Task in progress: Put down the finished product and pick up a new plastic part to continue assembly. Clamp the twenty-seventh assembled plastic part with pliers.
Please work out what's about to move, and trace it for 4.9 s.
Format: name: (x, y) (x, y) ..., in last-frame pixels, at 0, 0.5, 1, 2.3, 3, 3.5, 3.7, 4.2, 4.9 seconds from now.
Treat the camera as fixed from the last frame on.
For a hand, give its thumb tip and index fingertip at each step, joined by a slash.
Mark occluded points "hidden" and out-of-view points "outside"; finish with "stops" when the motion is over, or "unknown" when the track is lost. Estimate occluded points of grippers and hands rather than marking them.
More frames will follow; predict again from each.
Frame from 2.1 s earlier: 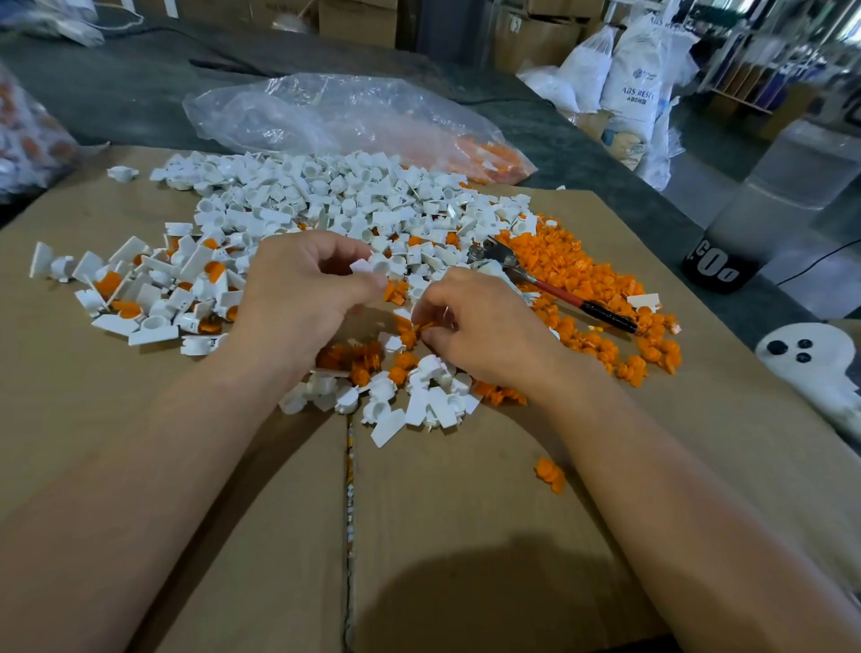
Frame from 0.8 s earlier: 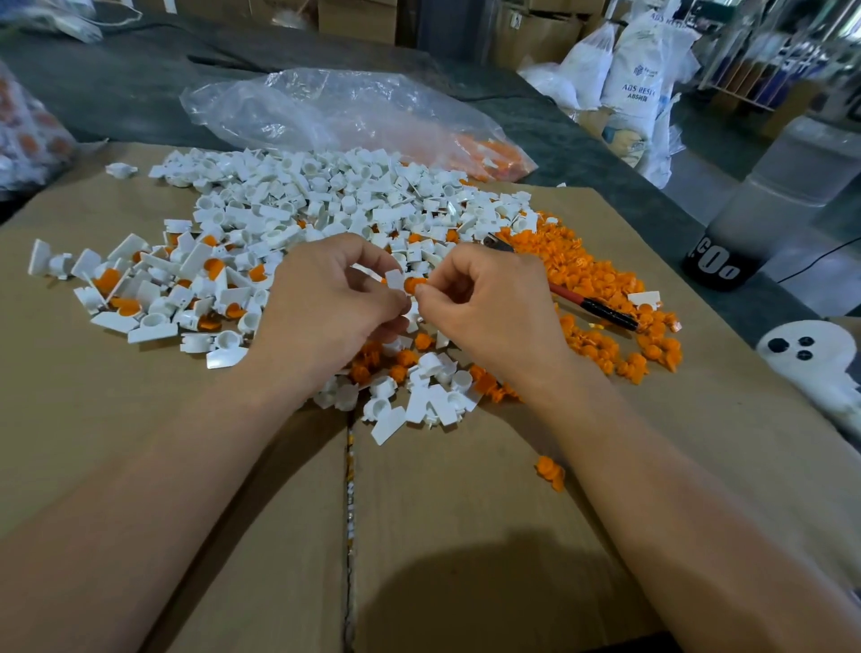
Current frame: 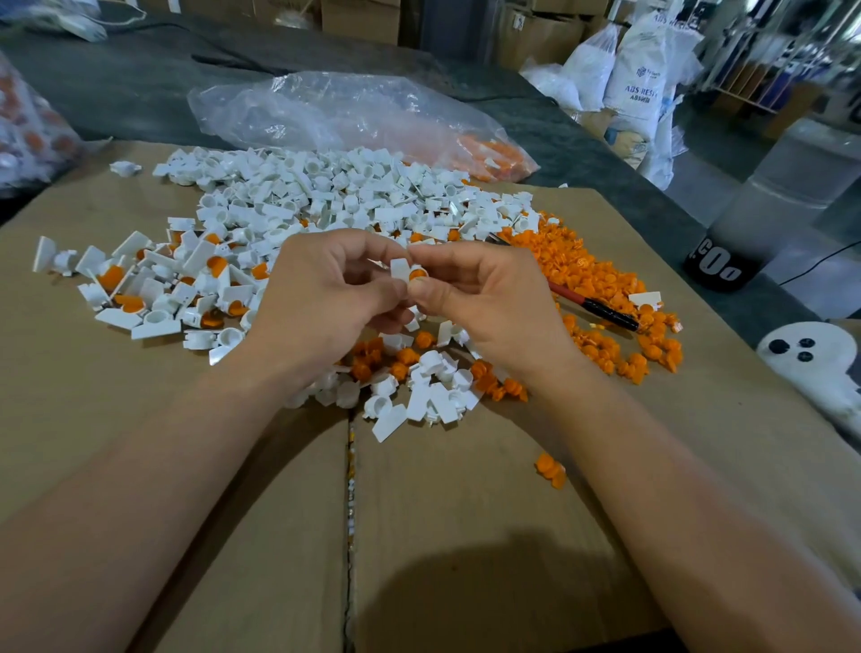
red and black handled pliers: (562, 292) (562, 292) (562, 292) (562, 292) (562, 292) (562, 292) (562, 292) (562, 292) (522, 303)
orange plastic insert: (418, 275) (417, 280) (413, 283) (410, 290) (413, 288) (414, 290) (411, 284) (418, 289) (413, 277)
left hand: (411, 282)/(419, 259) (417, 291)/(410, 278) (405, 294)/(404, 282) (409, 304)/(397, 295) (410, 300)/(402, 292) (411, 299)/(403, 293) (410, 296)/(402, 292) (413, 293)/(409, 288) (407, 288)/(403, 281)
right hand: (406, 284)/(405, 247) (407, 295)/(401, 262) (408, 298)/(404, 244) (416, 302)/(400, 272) (408, 311)/(397, 243) (395, 320)/(398, 258) (404, 285)/(400, 255) (414, 281)/(400, 279) (486, 254)/(488, 258)

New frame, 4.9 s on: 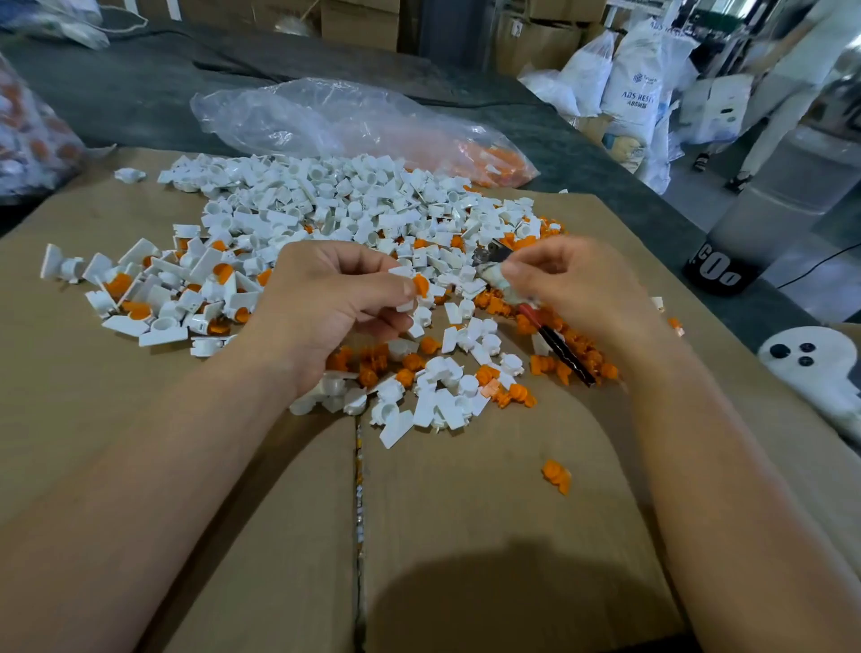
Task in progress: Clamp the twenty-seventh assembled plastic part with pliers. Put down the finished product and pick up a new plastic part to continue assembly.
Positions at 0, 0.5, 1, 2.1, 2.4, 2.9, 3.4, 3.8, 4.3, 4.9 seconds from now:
red and black handled pliers: (530, 310) (533, 304) (538, 259) (481, 304) (475, 306) (461, 309) (480, 290) (530, 274) (538, 293) (532, 300)
white plastic base: (404, 277) (404, 275) (382, 250) (364, 233) (358, 238) (351, 238) (347, 222) (188, 209) hidden hidden
orange plastic insert: (421, 284) (420, 280) (394, 244) (376, 230) (370, 235) (363, 235) (355, 215) (183, 201) hidden hidden
left hand: (415, 294)/(411, 288) (417, 290)/(410, 284) (397, 254)/(385, 250) (380, 233)/(374, 231) (371, 238)/(367, 239) (364, 240)/(359, 238) (359, 223)/(367, 232) (187, 206)/(221, 224) (253, 210)/(261, 203) (289, 290)/(321, 274)
right hand: (492, 260)/(494, 264) (510, 330)/(545, 304) (532, 268)/(513, 227) (460, 337)/(473, 315) (457, 332)/(474, 334) (437, 321)/(457, 334) (444, 307)/(461, 287) (493, 290)/(519, 260) (496, 302)/(540, 274) (487, 309)/(534, 281)

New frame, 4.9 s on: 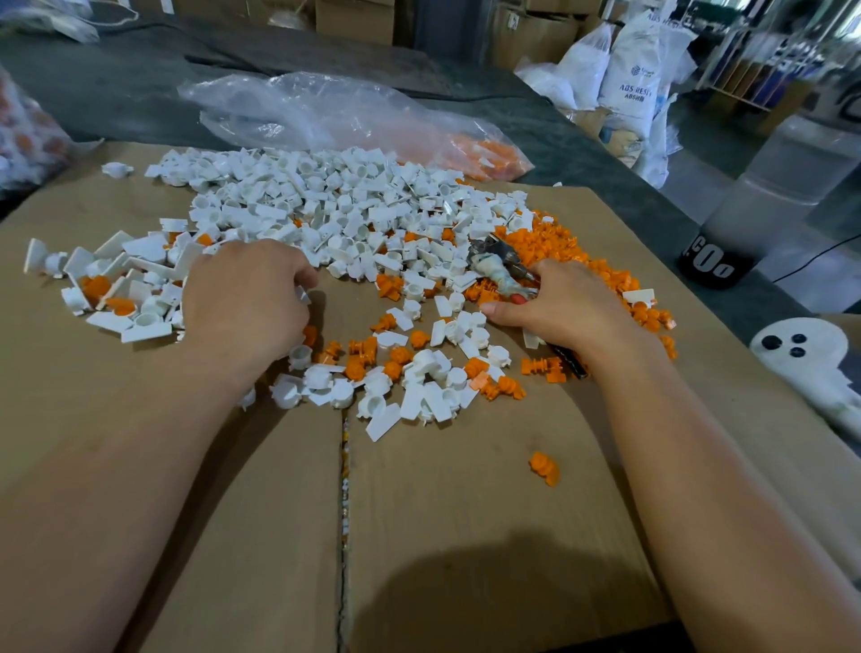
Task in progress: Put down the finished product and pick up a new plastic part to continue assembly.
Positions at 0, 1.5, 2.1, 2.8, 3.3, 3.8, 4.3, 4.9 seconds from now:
red and black handled pliers: (522, 292) (561, 296) stops
white plastic base: hidden (375, 274) (395, 278) (401, 270) (392, 269) (392, 279) (388, 266) (393, 270)
orange plastic insert: hidden hidden (420, 265) (419, 266) (409, 278) (408, 288) (404, 273) (407, 279)
left hand: (277, 284)/(310, 267) (386, 291)/(389, 259) (405, 296)/(412, 265) (405, 298)/(414, 271) (405, 291)/(410, 261) (407, 301)/(412, 277) (411, 283)/(410, 262) (411, 283)/(411, 266)
right hand: (478, 302)/(526, 274) (398, 318)/(380, 316) (412, 270)/(398, 236) (413, 278)/(402, 249) (407, 292)/(396, 254) (401, 303)/(398, 272) (391, 283)/(400, 259) (394, 291)/(388, 255)

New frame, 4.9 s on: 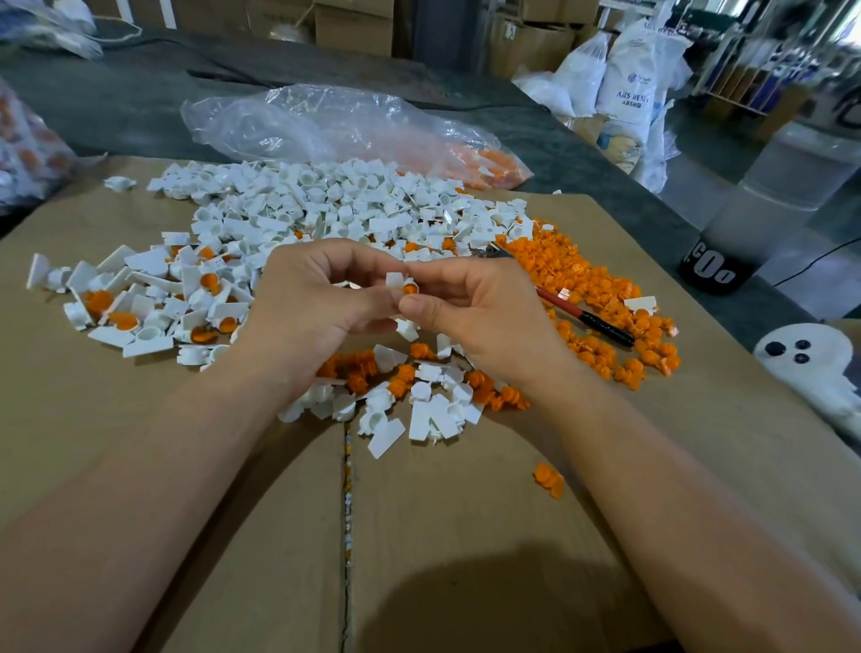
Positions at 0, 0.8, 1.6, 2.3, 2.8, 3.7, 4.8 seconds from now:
left hand: (413, 294)/(413, 277) (419, 306)/(407, 296) (393, 298)/(391, 289) (406, 305)/(405, 292) (396, 307)/(391, 299) (409, 301)/(400, 292) (410, 297)/(401, 291)
right hand: (396, 302)/(390, 266) (393, 303)/(395, 285) (403, 295)/(393, 237) (404, 304)/(399, 250) (397, 314)/(390, 259) (403, 310)/(401, 278) (397, 317)/(409, 265)

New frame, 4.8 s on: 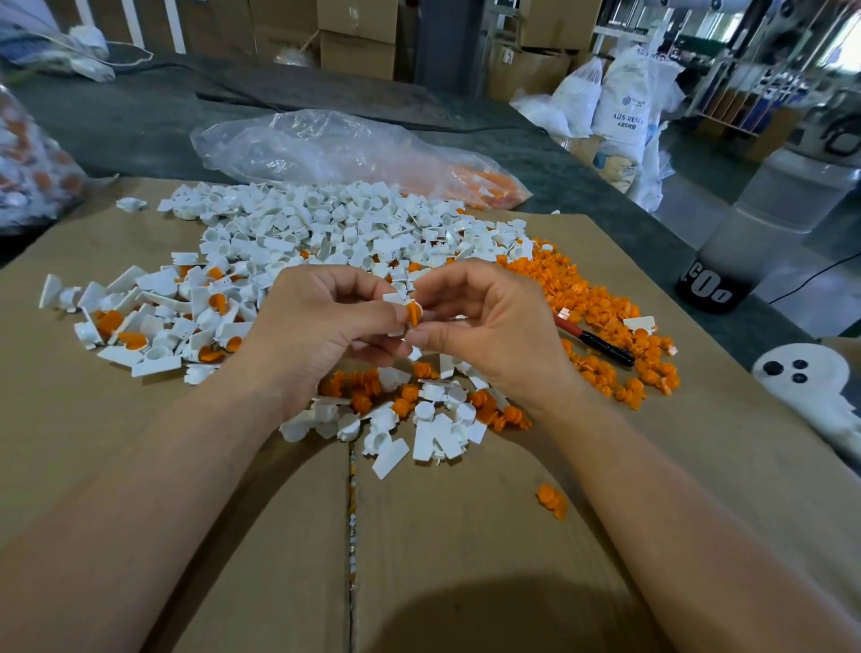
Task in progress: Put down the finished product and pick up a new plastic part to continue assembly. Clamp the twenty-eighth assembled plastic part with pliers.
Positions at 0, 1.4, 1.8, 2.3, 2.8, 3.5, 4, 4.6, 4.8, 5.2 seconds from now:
red and black handled pliers: (566, 326) (540, 311) (540, 269) (472, 308) (470, 318) (452, 323) (489, 297) (516, 306) (517, 308) (515, 315)
white plastic base: (398, 304) (385, 293) (355, 257) (349, 247) (356, 255) (343, 261) (316, 245) (282, 243) hidden hidden
orange plastic insert: (413, 314) (401, 297) (361, 252) (359, 245) (366, 256) (351, 261) (321, 239) (280, 235) (272, 312) (272, 312)
left hand: (414, 318)/(405, 313) (401, 302)/(392, 298) (370, 259)/(360, 257) (365, 248)/(361, 246) (372, 257)/(368, 254) (362, 263)/(356, 265) (330, 242)/(347, 261) (282, 243)/(273, 257) (269, 253)/(262, 252) (251, 293)/(274, 251)
right hand: (401, 338)/(413, 287) (528, 336)/(546, 328) (539, 276)/(518, 249) (448, 316)/(441, 271) (436, 328)/(464, 331) (434, 329)/(454, 339) (458, 299)/(476, 293) (479, 326)/(515, 291) (479, 327)/(514, 290) (472, 331)/(511, 291)

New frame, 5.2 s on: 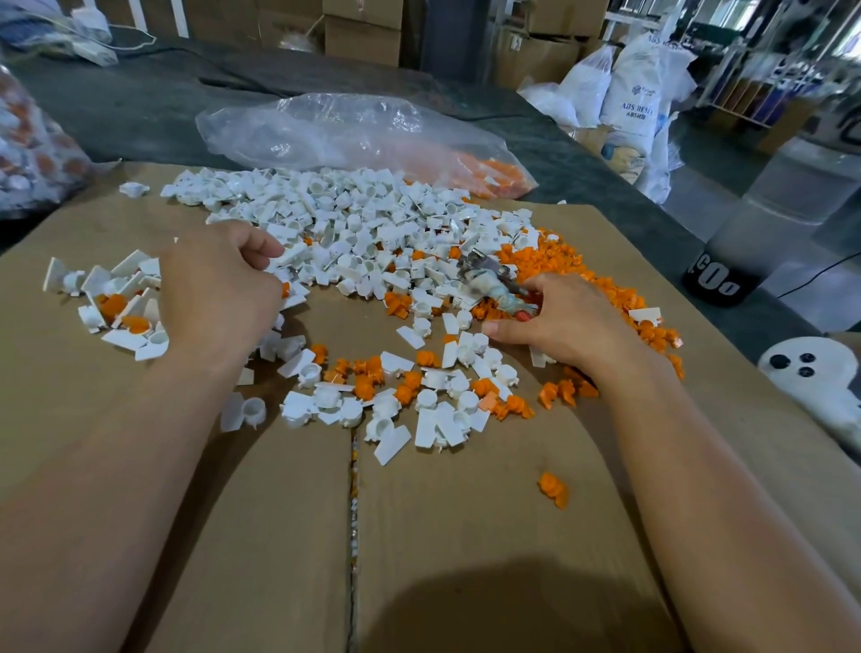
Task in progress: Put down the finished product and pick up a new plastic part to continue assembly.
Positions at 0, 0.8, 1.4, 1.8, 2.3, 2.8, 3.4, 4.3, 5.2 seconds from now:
red and black handled pliers: (519, 304) (517, 311) (584, 331) stops
white plastic base: (396, 362) (399, 364) (398, 312) (394, 303) (399, 319) (406, 313) (412, 307) (409, 303) (397, 288)
orange plastic insert: (426, 358) (426, 358) (426, 358) (430, 351) (443, 306) (418, 297) (425, 303) (424, 306) (417, 304)
left hand: (253, 279)/(276, 237) (404, 375)/(411, 358) (407, 317)/(404, 306) (414, 315)/(422, 289) (409, 325)/(420, 310) (432, 328)/(433, 286) (444, 325)/(436, 282) (422, 310)/(443, 276) (417, 312)/(406, 305)
right hand: (476, 321)/(515, 281) (472, 317)/(515, 277) (428, 323)/(423, 316) (419, 345)/(404, 328) (436, 299)/(429, 290) (418, 292)/(423, 285) (421, 297)/(433, 304) (413, 319)/(434, 298) (402, 321)/(404, 266)

